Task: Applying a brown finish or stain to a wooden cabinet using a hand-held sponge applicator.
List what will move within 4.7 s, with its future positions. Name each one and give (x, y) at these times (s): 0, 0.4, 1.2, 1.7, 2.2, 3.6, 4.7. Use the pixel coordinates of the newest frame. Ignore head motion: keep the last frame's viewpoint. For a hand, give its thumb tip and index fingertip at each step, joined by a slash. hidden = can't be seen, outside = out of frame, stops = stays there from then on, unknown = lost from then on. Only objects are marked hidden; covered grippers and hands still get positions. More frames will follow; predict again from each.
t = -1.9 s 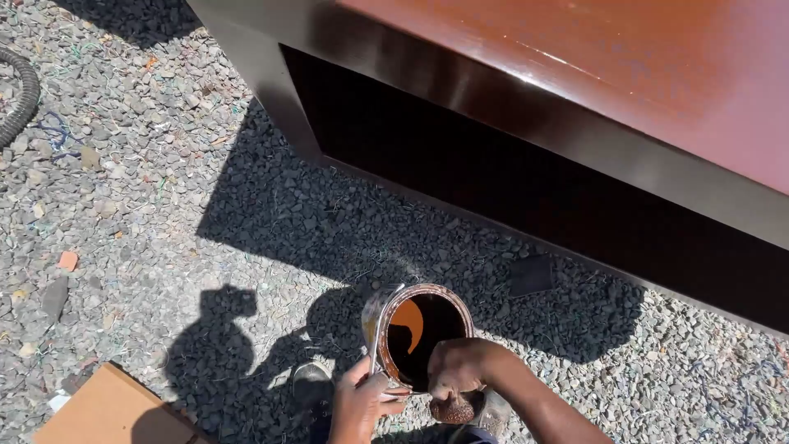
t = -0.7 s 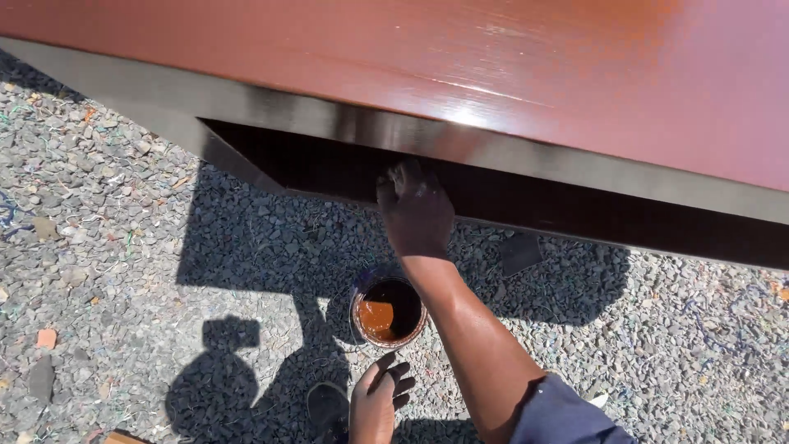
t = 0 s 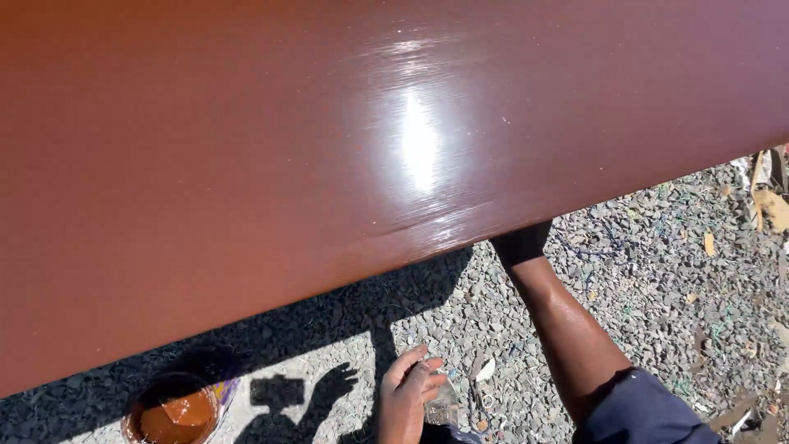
brown-stained sponge applicator: hidden hidden (69, 299) outside outside (601, 184) outside
left hand: (423, 359)/(425, 348) (453, 372)/(454, 361) outside outside outside (437, 397)/(438, 415) outside
right hand: (480, 164)/(494, 168) (575, 112)/(587, 106) (78, 287)/(63, 281) outside outside (600, 200)/(620, 199) outside

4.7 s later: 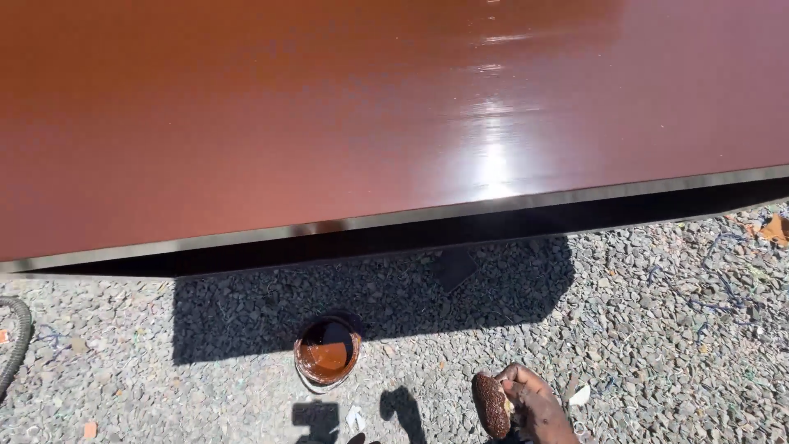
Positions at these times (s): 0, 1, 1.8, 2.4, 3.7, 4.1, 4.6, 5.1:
purple can of brown stain: (328, 349) (328, 349) (328, 349) (328, 349) (285, 382) (270, 384) stops
brown-stained sponge applicator: (493, 403) (416, 420) outside (308, 405) (278, 427) outside (259, 398) (273, 377)
left hand: (351, 432)/(369, 420) outside outside outside outside outside outside/(237, 439) outside
right hand: (505, 377)/(502, 389) (416, 410)/(426, 393) outside/(295, 437) (309, 391)/(320, 406) (267, 407)/(287, 397) outside/(240, 443) (256, 405)/(265, 388) (275, 377)/(275, 382)

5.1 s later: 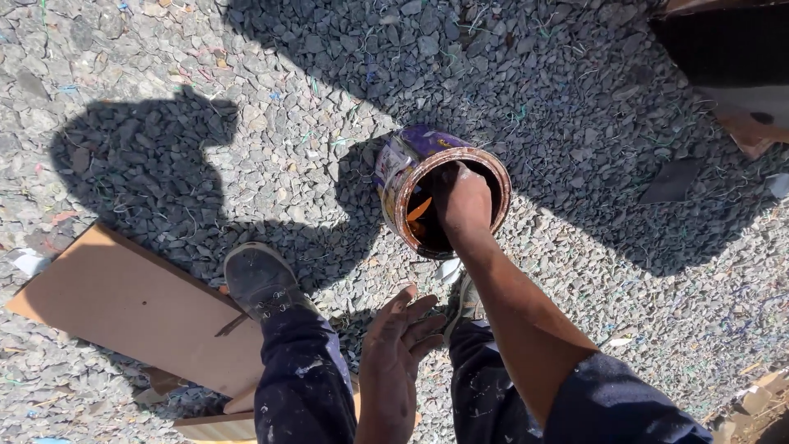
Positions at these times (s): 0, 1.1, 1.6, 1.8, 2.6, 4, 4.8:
brown-stained sponge applicator: (441, 180) (427, 211) (437, 236) (440, 216) (439, 224) (414, 241) (429, 204)
left hand: (398, 304)/(412, 284) (387, 301)/(404, 284) (389, 301)/(406, 281) (392, 303)/(406, 281) (378, 304)/(395, 282) (332, 248)/(358, 244) (368, 16)/(402, 58)
right hand: (448, 183)/(441, 191) (436, 202)/(433, 209) (449, 218)/(449, 217) (457, 197)/(445, 205) (465, 213)/(456, 214) (424, 216)/(418, 204) (439, 212)/(440, 213)

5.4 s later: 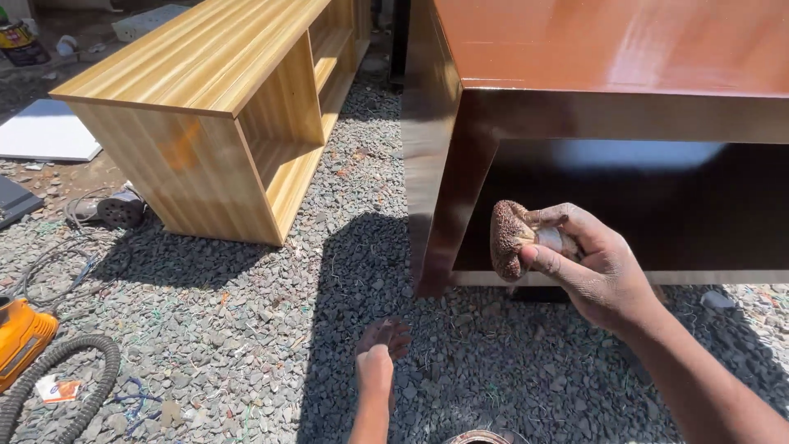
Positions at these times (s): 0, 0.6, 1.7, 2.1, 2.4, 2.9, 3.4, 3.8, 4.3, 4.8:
brown-stained sponge applicator: (513, 239) (445, 198) (439, 341) (486, 353) (544, 377) (541, 271) (485, 118) (386, 176) (432, 93) (408, 262)
left hand: (386, 322)/(398, 319) (363, 327)/(374, 319) (352, 332)/(366, 326) (388, 434)/(407, 435) outside outside outside (233, 438)/(279, 443) (190, 417)/(241, 429) outside
right hand: (531, 253)/(527, 230) (455, 210)/(450, 213) (455, 346)/(451, 345) (501, 348)/(502, 348) (571, 370)/(550, 364) (568, 271)/(580, 276) (488, 115)/(514, 128) (371, 186)/(416, 174) (418, 116)/(440, 98) (407, 271)/(407, 273)

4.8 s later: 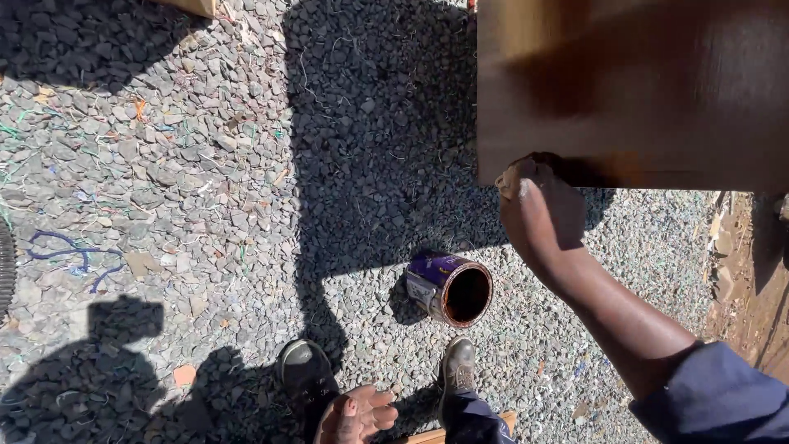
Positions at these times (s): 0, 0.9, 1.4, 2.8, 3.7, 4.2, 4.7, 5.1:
brown-stained sponge applicator: (523, 175) (452, 345) (505, 350) (605, 224) (564, 292) (496, 301) (437, 282) (439, 282)
left hand: (348, 403)/(372, 388) (384, 383)/(405, 370) (509, 383)/(507, 372) (565, 366)/(548, 348) (535, 372)/(523, 360) (506, 370)/(495, 363) (472, 395)/(465, 391) (461, 401)/(459, 395)
right hand: (521, 187)/(517, 187) (457, 356)/(461, 341) (519, 342)/(513, 332) (628, 228)/(608, 221) (594, 283)/(562, 278) (502, 306)/(499, 296) (445, 295)/(444, 295) (444, 294)/(446, 276)

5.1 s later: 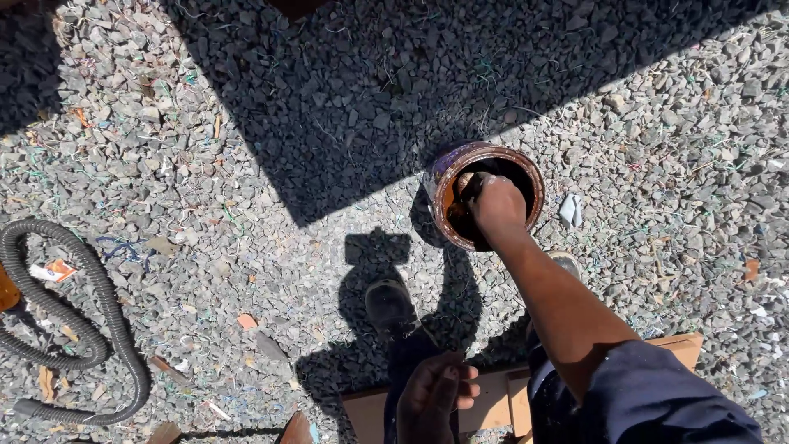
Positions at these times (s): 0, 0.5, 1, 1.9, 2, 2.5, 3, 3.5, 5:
brown-stained sponge applicator: (467, 187) (458, 215) (461, 206) (470, 258) (445, 236) (389, 1) outside outside hidden
left hand: (452, 370)/(461, 357) (474, 364)/(486, 349) (474, 362)/(486, 350) (469, 353)/(481, 343) (453, 348)/(466, 337) (396, 354)/(416, 329) (414, 308)/(424, 288) outside/(758, 193) unknown
right hand: (476, 203)/(480, 174) (463, 204)/(472, 193) (472, 199)/(472, 203) (463, 233)/(470, 253) (451, 213)/(445, 209) (426, 39)/(416, 4) outside outside unknown

